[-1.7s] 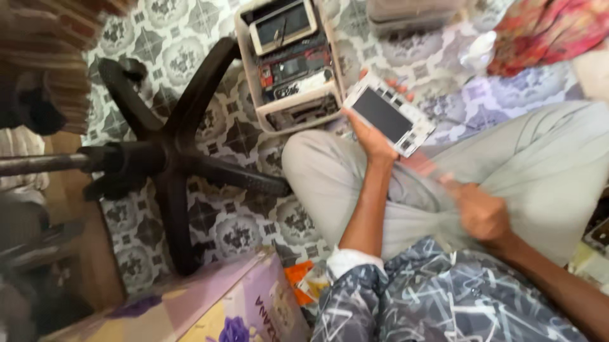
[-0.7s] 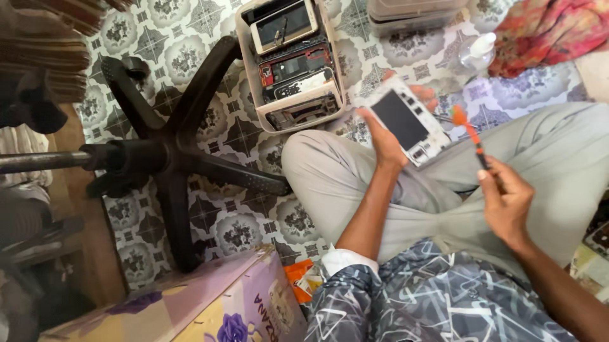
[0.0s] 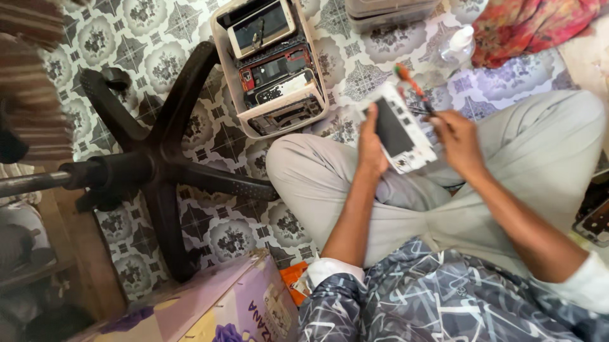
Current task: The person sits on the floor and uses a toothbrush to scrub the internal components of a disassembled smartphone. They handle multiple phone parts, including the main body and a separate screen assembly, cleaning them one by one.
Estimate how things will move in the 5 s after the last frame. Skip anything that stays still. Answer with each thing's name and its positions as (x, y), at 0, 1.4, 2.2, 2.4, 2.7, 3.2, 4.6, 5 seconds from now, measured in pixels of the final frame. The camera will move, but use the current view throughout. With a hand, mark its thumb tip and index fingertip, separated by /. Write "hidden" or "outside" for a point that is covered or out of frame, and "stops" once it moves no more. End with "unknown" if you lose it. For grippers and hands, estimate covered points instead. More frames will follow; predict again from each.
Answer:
white disassembled smartphone body: (398, 129) (393, 127) (400, 117) (401, 125) (400, 116) (398, 122) (389, 120) (388, 113)
orange and black toothbrush: (424, 101) (347, 109) stops
thin metal screwdriver: (428, 113) hidden (391, 118) (415, 102) (393, 119) (407, 101) (418, 125) (417, 148)
left hand: (373, 103)/(394, 97) (361, 111)/(395, 90) (366, 110)/(401, 90) (371, 115)/(380, 99) (371, 115)/(387, 98) (372, 116)/(390, 98) (354, 110)/(392, 87) (347, 114)/(384, 81)
right hand: (431, 122)/(426, 121) (401, 117)/(396, 116) (401, 119)/(395, 115) (408, 107)/(407, 110) (402, 118)/(399, 119) (411, 103)/(409, 105) (427, 137)/(416, 123) (427, 156)/(417, 143)

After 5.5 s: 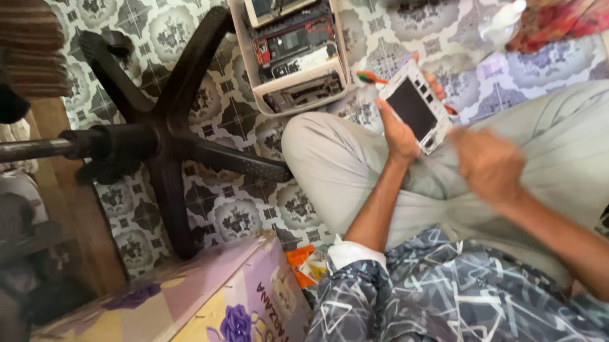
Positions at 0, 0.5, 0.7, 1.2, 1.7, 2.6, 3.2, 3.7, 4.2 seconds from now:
white disassembled smartphone body: (415, 107) (416, 108) (419, 106) (419, 111) (437, 102) (435, 111) (430, 112) (425, 98) (422, 103)
thin metal screwdriver: (442, 141) (440, 146) (442, 145) (443, 150) (428, 100) (451, 87) (457, 106) (462, 119) (443, 142)
left hand: (374, 101)/(415, 60) (376, 95)/(420, 59) (377, 94)/(420, 63) (382, 97)/(427, 67) (400, 97)/(443, 84) (401, 99)/(439, 79) (395, 103)/(431, 84) (385, 97)/(424, 68) (377, 99)/(420, 60)
right hand: (458, 151)/(449, 136) (460, 151)/(445, 139) (458, 158)/(445, 143) (452, 151)/(438, 131) (440, 128)/(431, 108) (447, 101)/(440, 95) (470, 117)/(458, 102) (463, 145)/(457, 134) (460, 153)/(450, 141)

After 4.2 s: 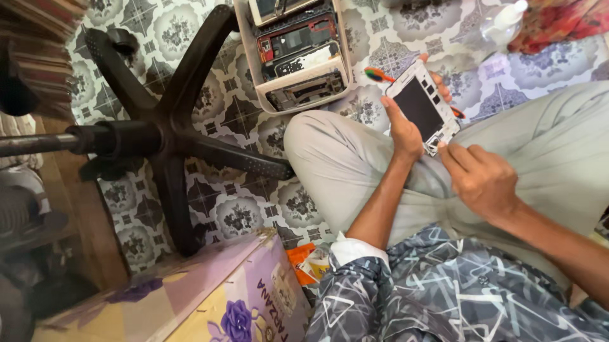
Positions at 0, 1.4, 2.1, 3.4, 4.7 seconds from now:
white disassembled smartphone body: (422, 107) (434, 114) (418, 112) (418, 115) (401, 113)
orange and black toothbrush: (413, 90) (442, 90) (446, 123) (449, 137) (470, 153)
thin metal screwdriver: (442, 146) hidden (468, 103) stops
left hand: (377, 103)/(420, 65) (426, 92)/(437, 75) (372, 94)/(414, 68) (376, 91)/(417, 62) (355, 100)/(390, 67)
right hand: (459, 158)/(450, 145) (459, 98)/(447, 99) (457, 135)/(448, 125) (459, 153)/(446, 135) (484, 171)/(470, 152)

